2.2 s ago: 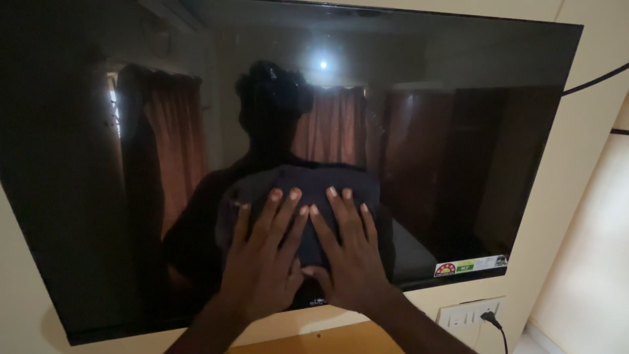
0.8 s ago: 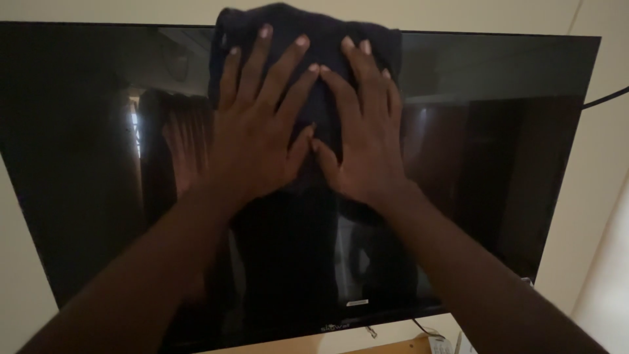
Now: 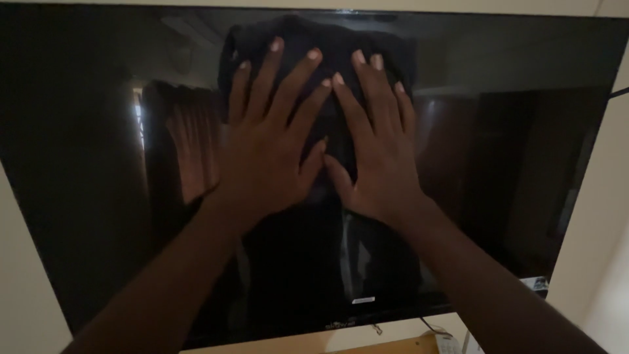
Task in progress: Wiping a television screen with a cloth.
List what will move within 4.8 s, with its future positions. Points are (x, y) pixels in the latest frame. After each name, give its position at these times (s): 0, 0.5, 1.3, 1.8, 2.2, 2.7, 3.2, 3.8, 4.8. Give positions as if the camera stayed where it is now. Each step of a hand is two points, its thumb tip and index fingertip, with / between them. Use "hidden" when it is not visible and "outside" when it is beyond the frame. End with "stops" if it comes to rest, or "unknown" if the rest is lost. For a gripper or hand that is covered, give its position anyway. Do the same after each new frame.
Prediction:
dark navy cloth: (319, 100) (327, 189) (341, 282) (338, 309) (333, 319) (310, 303) (295, 242) (292, 196) (278, 142)
left hand: (324, 140)/(326, 81) (330, 219)/(334, 162) (348, 338)/(347, 262) outside/(346, 291) outside/(339, 300) outside/(311, 282) (288, 291)/(295, 211) (290, 249)/(289, 172) (275, 178)/(271, 112)
right hand: (322, 150)/(339, 79) (335, 224)/(349, 159) (356, 318)/(357, 257) (349, 348)/(355, 285) outside/(347, 294) (317, 336)/(320, 282) (298, 275)/(303, 213) (309, 237)/(304, 169) (287, 171)/(284, 124)

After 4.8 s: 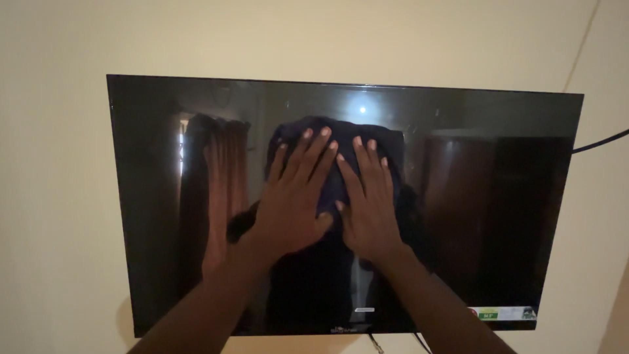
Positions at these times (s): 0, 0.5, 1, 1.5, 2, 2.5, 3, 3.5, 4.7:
dark navy cloth: (335, 172) (333, 148) (333, 202) (335, 263) (331, 260) (339, 209) (343, 146) (344, 108) (350, 119)
left hand: (330, 206)/(333, 145) (333, 174)/(329, 121) (323, 237)/(331, 181) (323, 309)/(334, 250) (320, 300)/(330, 245) (326, 236)/(335, 190) (327, 176)/(340, 129) (334, 142)/(343, 90) (348, 138)/(351, 100)
right hand: (339, 200)/(342, 156) (340, 173)/(341, 132) (342, 224)/(339, 185) (334, 302)/(341, 254) (330, 297)/(342, 245) (339, 239)/(351, 190) (350, 174)/(361, 128) (356, 137)/(362, 88) (360, 137)/(368, 98)

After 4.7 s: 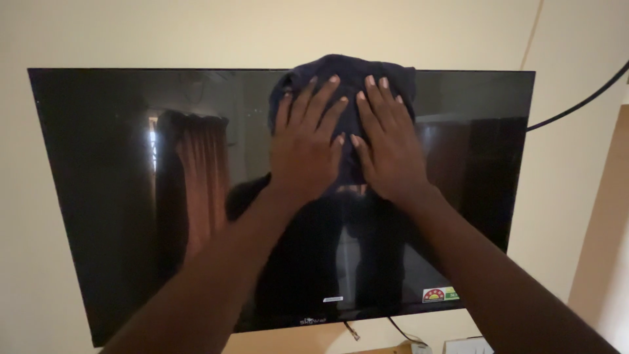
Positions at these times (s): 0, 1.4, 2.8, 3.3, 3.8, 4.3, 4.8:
dark navy cloth: (343, 118) (348, 133) (367, 212) (374, 236) (374, 258) (376, 256) (372, 223)
left hand: (342, 139)/(344, 98) (340, 149)/(350, 112) (373, 236)/(369, 196) (380, 260)/(376, 223) (379, 284)/(375, 245) (379, 278)/(377, 239) (368, 240)/(377, 195)
right hand: (354, 137)/(361, 95) (365, 152)/(364, 104) (381, 234)/(384, 189) (385, 255)/(389, 214) (388, 274)/(389, 234) (389, 269)/(391, 230) (388, 232)/(389, 193)

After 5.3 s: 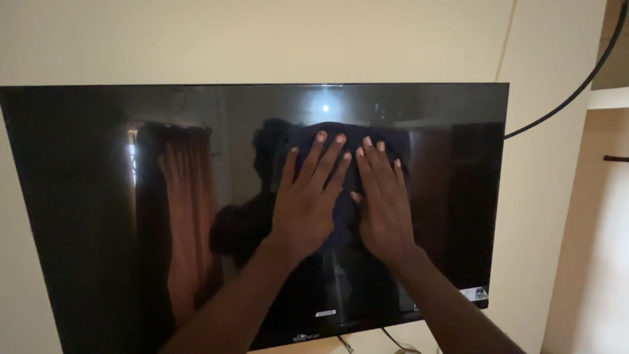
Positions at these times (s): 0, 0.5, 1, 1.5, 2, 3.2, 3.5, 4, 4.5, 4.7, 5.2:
dark navy cloth: (344, 182) (340, 145) (345, 133) (352, 155) (358, 203) (376, 306) (379, 310) (382, 289) (382, 253) (381, 231) (378, 182)
left hand: (330, 194)/(347, 156) (333, 151)/(347, 114) (348, 136)/(351, 96) (355, 167)/(356, 127) (365, 245)/(361, 180) (388, 345)/(384, 283) (388, 349)/(387, 287) (385, 315)/(394, 265) (381, 274)/(396, 229) (380, 250)/(394, 206) (378, 189)/(392, 153)
right hand: (358, 192)/(360, 150) (359, 155)/(362, 110) (356, 140)/(367, 93) (363, 165)/(367, 123) (371, 218)/(370, 176) (376, 342)/(396, 297) (379, 339)/(399, 301) (389, 311)/(401, 273) (383, 275)/(397, 237) (378, 251)/(395, 214) (380, 199)/(393, 160)

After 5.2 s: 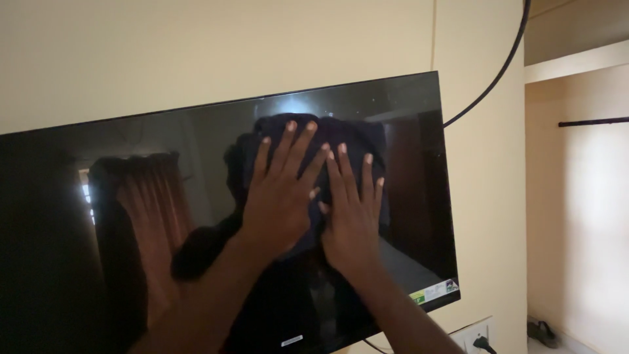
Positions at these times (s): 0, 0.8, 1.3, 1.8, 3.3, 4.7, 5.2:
dark navy cloth: (316, 182) (308, 128) (298, 146) (279, 147) (277, 164) (256, 174) (272, 216)
left hand: (317, 191)/(325, 146) (309, 135)/(314, 94) (305, 156)/(305, 115) (281, 154)/(281, 114) (300, 146)/(292, 151) (266, 185)/(254, 149) (275, 234)/(269, 192)
right hand: (325, 202)/(331, 154) (317, 146)/(321, 98) (311, 166)/(312, 118) (291, 165)/(290, 115) (288, 181)/(290, 135) (268, 200)/(264, 144) (280, 239)/(281, 190)

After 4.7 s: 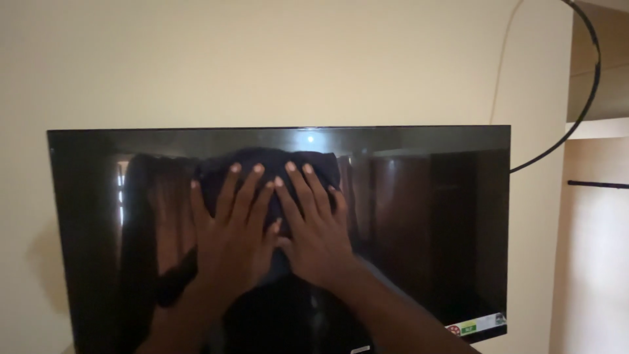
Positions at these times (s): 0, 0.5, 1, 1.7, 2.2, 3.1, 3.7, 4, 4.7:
dark navy cloth: (267, 211) (278, 258) (279, 302) (284, 352) outside (254, 251) (250, 183) (251, 187) (257, 232)
left hand: (276, 225)/(268, 186) (279, 278)/(278, 232) (277, 332)/(278, 275) outside/(289, 320) outside/(275, 324) (244, 263)/(256, 216) (246, 191)/(250, 141) (251, 195)/(245, 144) (241, 246)/(256, 199)
right hand: (277, 239)/(280, 181) (284, 283)/(291, 229) (290, 330)/(293, 272) outside/(299, 322) outside/(294, 332) (264, 269)/(269, 215) (250, 202)/(259, 145) (255, 206)/(261, 152) (257, 251)/(268, 201)

